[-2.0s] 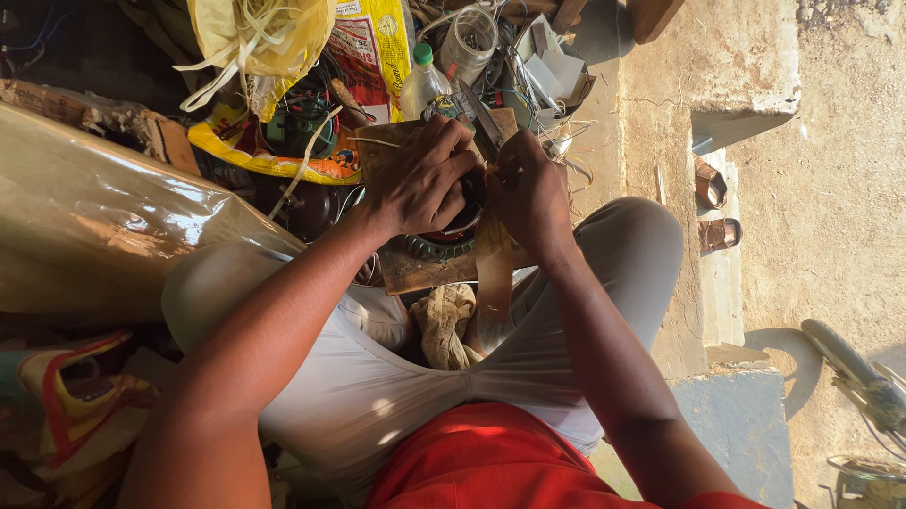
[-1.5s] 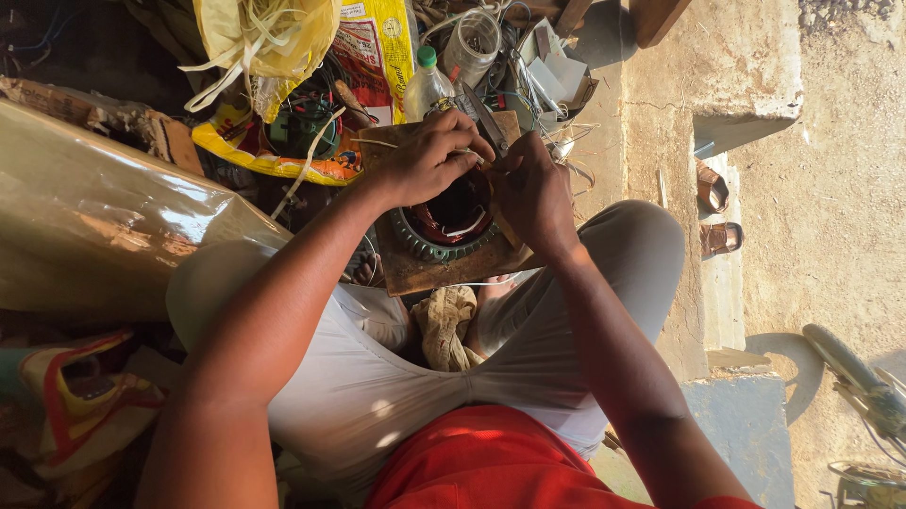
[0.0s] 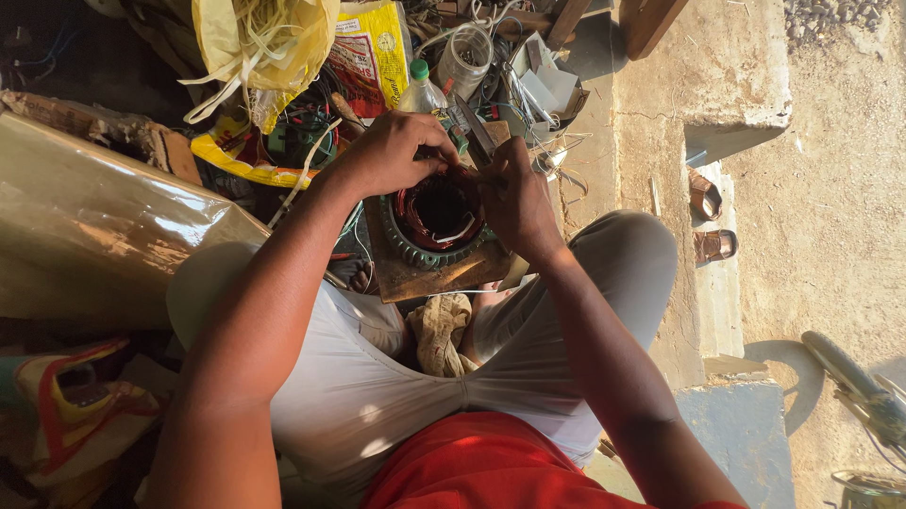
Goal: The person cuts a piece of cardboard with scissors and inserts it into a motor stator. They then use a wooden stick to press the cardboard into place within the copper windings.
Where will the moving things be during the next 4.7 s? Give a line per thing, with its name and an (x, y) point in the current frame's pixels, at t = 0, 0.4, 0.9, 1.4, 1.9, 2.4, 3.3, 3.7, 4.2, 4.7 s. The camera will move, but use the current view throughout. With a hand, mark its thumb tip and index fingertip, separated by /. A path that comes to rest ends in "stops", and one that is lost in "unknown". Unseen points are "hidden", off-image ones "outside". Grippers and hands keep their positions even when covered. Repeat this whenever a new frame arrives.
brown cardboard strip: (478, 181) (471, 176) (470, 171) (462, 171) (476, 166) (471, 166) (473, 167) (460, 157) (465, 167) (464, 163)
left hand: (443, 169)/(450, 161) (445, 183)/(455, 171) (468, 188)/(458, 169) (459, 170)/(464, 162) (454, 161)/(461, 160) (463, 168)/(462, 159) (463, 159)/(461, 151) (446, 148)/(443, 141) (450, 164)/(449, 153) (457, 161)/(455, 152)
right hand: (485, 186)/(501, 161) (481, 179)/(498, 156) (486, 173)/(484, 166) (477, 178)/(474, 170) (487, 174)/(486, 169) (485, 178)/(484, 171) (485, 174)/(484, 168) (468, 163)/(469, 157) (474, 171)/(473, 165) (481, 172)/(474, 162)

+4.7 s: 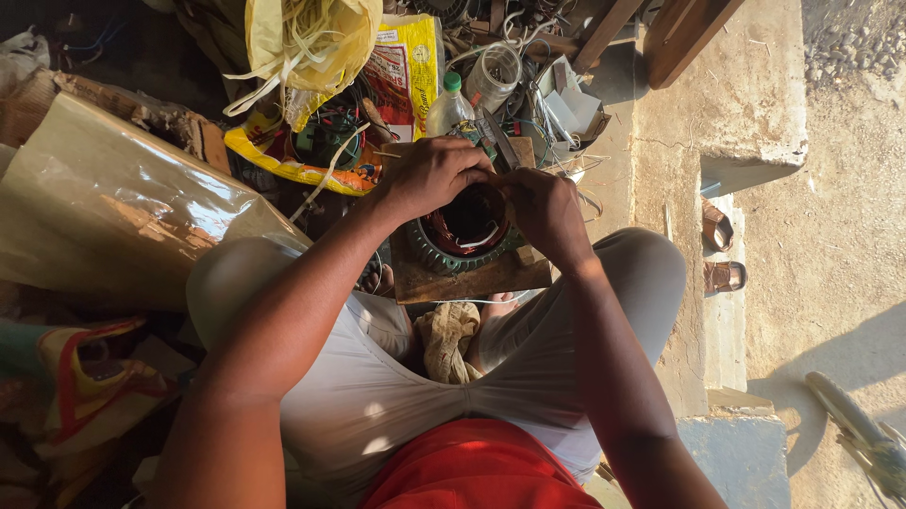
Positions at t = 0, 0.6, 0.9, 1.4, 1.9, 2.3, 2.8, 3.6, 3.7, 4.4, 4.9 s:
brown cardboard strip: (490, 180) (488, 179) (483, 175) (477, 174) (469, 172) (475, 173) (483, 177) (483, 181) (478, 179) (475, 176) (483, 177)
left hand: (482, 177)/(482, 168) (473, 174)/(471, 165) (471, 171)/(470, 161) (461, 175)/(457, 165) (457, 175)/(449, 167) (456, 179)/(454, 158) (457, 171)/(468, 167) (456, 173)/(461, 171) (458, 166)/(461, 170) (458, 170)/(457, 167) (473, 172)/(468, 163)
right hand: (506, 190)/(500, 179) (499, 187)/(498, 180) (499, 184)/(497, 176) (491, 179)/(490, 171) (481, 177)/(478, 169) (495, 178)/(495, 180) (491, 186)/(502, 186) (492, 186)/(493, 183) (487, 186)/(491, 185) (492, 181)/(494, 180) (500, 182)/(503, 179)

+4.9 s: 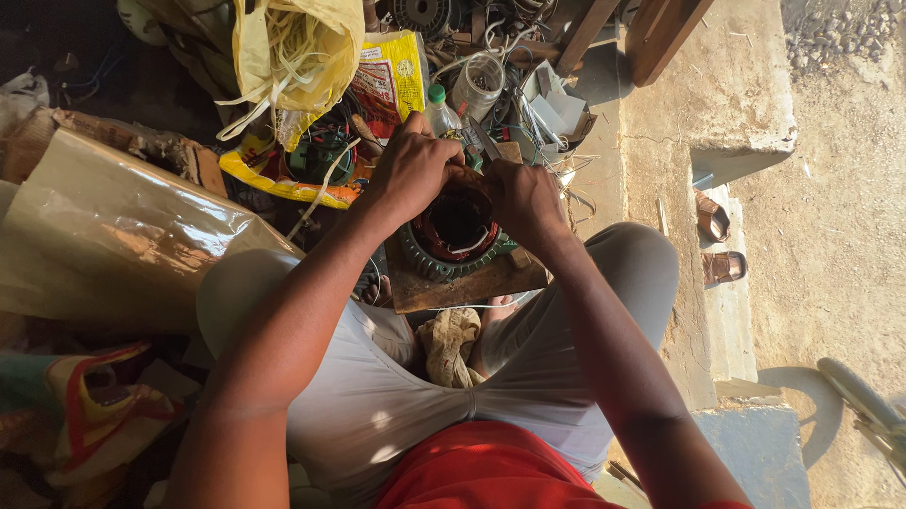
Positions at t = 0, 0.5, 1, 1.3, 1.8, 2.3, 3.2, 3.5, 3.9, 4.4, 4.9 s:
brown cardboard strip: (470, 177) (471, 173) (525, 204) (515, 200) (470, 174) (460, 171) (448, 169) (442, 157) (437, 162) stops
left hand: (460, 172)/(455, 164) (461, 180)/(457, 161) (454, 200)/(438, 176) (445, 198)/(440, 173) (451, 198)/(441, 176) (455, 200)/(437, 131) (439, 203)/(435, 142) (436, 202)/(415, 147) (448, 208)/(425, 177) (444, 216)/(426, 183) (445, 190)/(430, 170)
right hand: (487, 180)/(490, 177) (486, 173)/(483, 171) (503, 169)/(502, 163) (495, 169)/(487, 160) (481, 176)/(467, 164) (480, 181)/(466, 167) (464, 171)/(442, 161) (455, 169)/(428, 152) (461, 172)/(432, 153) (454, 179)/(432, 165) (452, 169)/(452, 162)

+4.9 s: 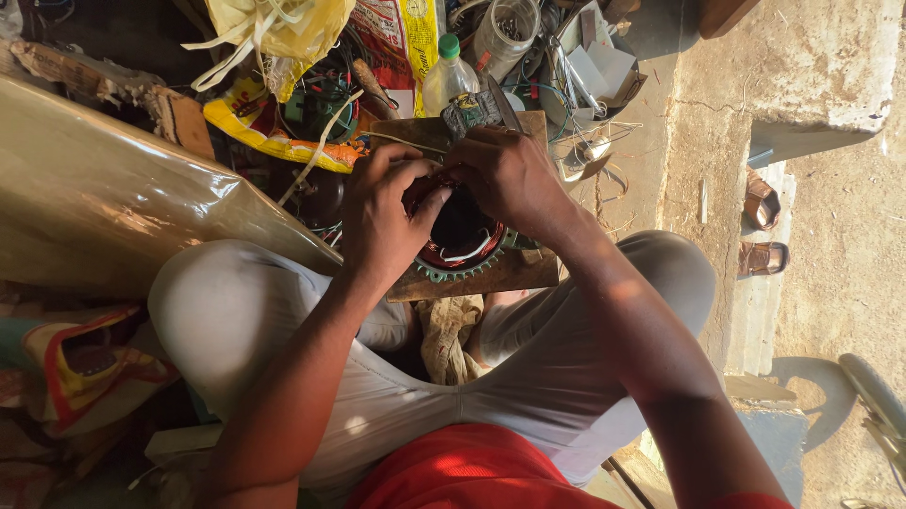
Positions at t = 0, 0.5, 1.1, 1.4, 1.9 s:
left hand: (446, 194)/(429, 169) (434, 206)/(437, 169) (440, 198)/(427, 168) (430, 177)/(430, 170) (428, 173)/(421, 166)
right hand: (454, 174)/(454, 165) (463, 173)/(457, 164) (459, 174)/(431, 156) (456, 171)/(434, 157) (447, 173)/(426, 156)

